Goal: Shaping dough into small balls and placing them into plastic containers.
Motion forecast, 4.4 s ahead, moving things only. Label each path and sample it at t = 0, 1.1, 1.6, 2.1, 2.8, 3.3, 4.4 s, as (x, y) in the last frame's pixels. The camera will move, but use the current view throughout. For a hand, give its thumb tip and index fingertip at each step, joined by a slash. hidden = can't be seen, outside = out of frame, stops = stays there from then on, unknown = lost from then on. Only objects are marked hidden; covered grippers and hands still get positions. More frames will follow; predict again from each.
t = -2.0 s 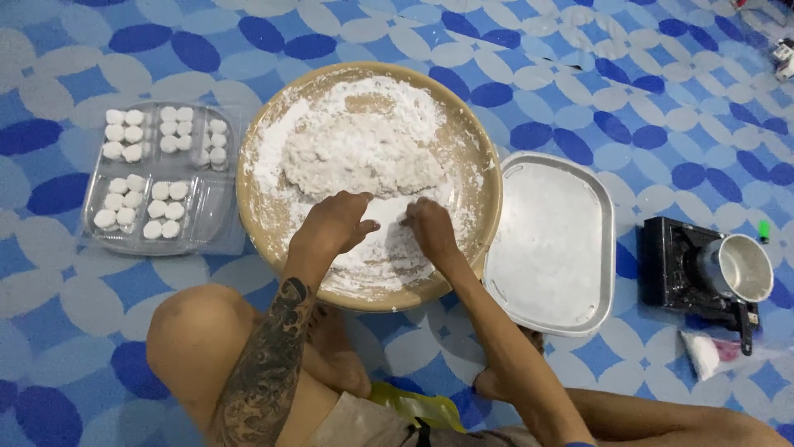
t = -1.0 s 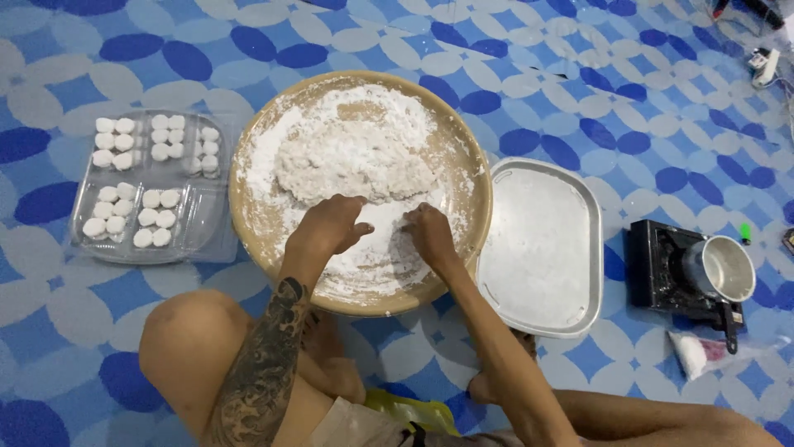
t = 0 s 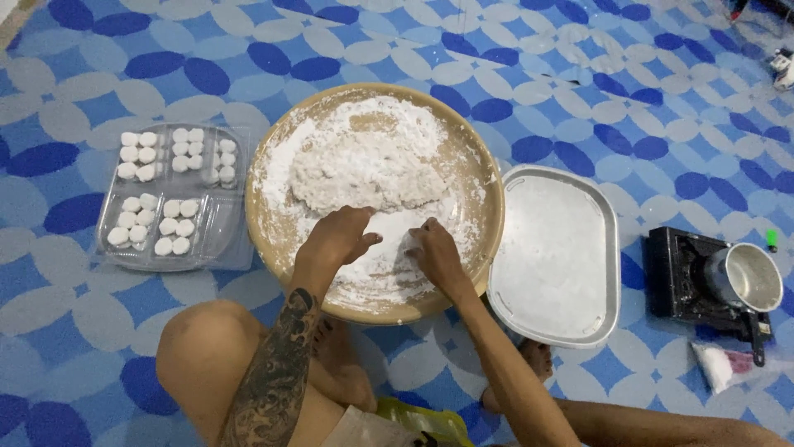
small white dough ball: hidden (436, 213) (451, 215) (475, 222) (475, 216) stops
left hand: (376, 239)/(370, 215) (436, 222)/(437, 201) (447, 217)/(447, 203) (471, 230)/(476, 213) (470, 214)/(476, 198) (465, 215)/(471, 209) (466, 224)/(465, 216)
right hand: (410, 251)/(410, 234) (437, 223)/(448, 215) (448, 226)/(458, 207) (472, 228)/(478, 214) (479, 223)/(489, 207) (472, 233)/(480, 205) (479, 217)/(485, 211)

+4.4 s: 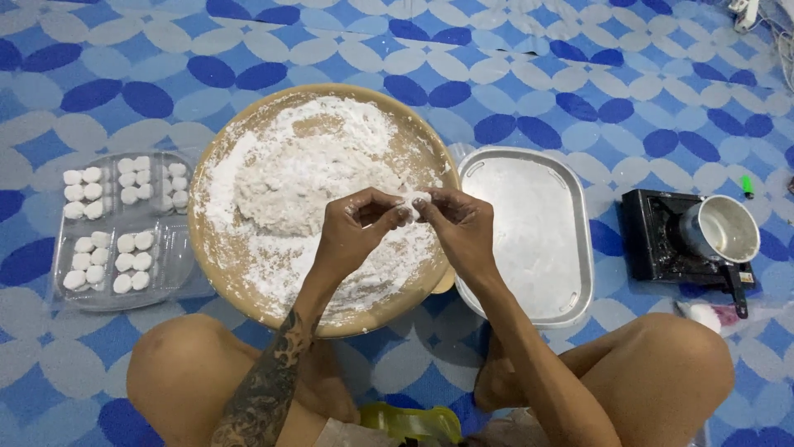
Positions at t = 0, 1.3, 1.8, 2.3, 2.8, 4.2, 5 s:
small white dough ball: (416, 204) (407, 200) (411, 204) (413, 200) (399, 203) (407, 196) (408, 199)
left hand: (404, 214)/(403, 205) (396, 209)/(398, 190) (399, 212)/(399, 203) (398, 208)/(401, 193) (403, 218)/(393, 197) (401, 205)/(393, 195) (402, 213)/(399, 193)
right hand: (418, 205)/(424, 197) (403, 212)/(405, 192) (412, 214)/(402, 193) (425, 198)/(420, 187) (409, 212)/(405, 199) (411, 204)/(413, 189) (408, 219)/(417, 193)

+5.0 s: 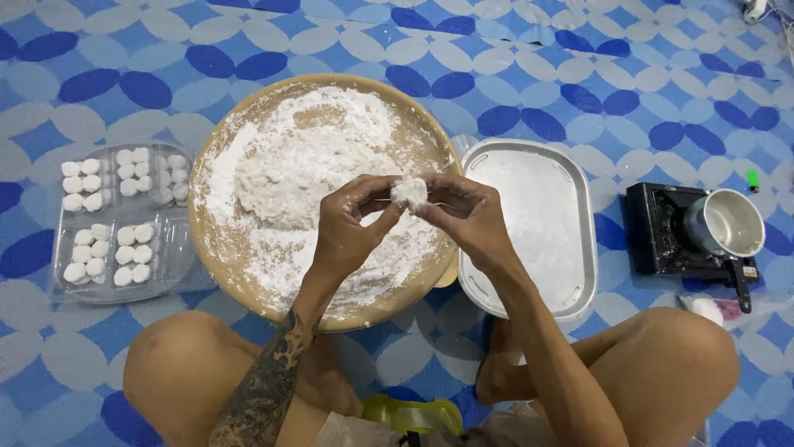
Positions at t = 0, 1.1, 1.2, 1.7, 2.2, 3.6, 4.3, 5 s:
left hand: (403, 205)/(401, 184) (394, 195)/(391, 184) (397, 200)/(394, 189) (387, 199)/(385, 180) (390, 199)/(387, 190) (398, 207)/(403, 193) stops
right hand: (409, 212)/(419, 185) (413, 192)/(413, 177) (404, 209)/(410, 188) (405, 205)/(409, 189) (400, 201)/(402, 187) (401, 217)/(416, 195) (404, 216)/(410, 191) (406, 206)/(407, 188)

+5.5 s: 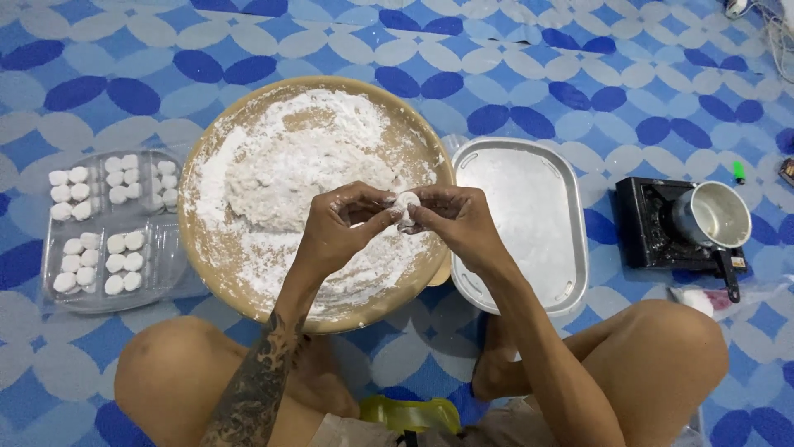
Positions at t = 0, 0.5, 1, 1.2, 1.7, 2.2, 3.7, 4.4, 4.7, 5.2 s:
small white dough ball: (406, 207) (406, 208) (405, 196) (413, 195) (405, 203) (403, 199) (404, 196) (406, 197) (403, 192) (404, 199)
left hand: (394, 217)/(394, 200) (407, 218)/(403, 200) (396, 206)/(397, 189) (390, 207)/(398, 193) (405, 213)/(397, 200) (400, 213)/(395, 190) (402, 209)/(401, 190) (399, 205)/(397, 192) (396, 204)/(390, 179) (392, 204)/(395, 190)

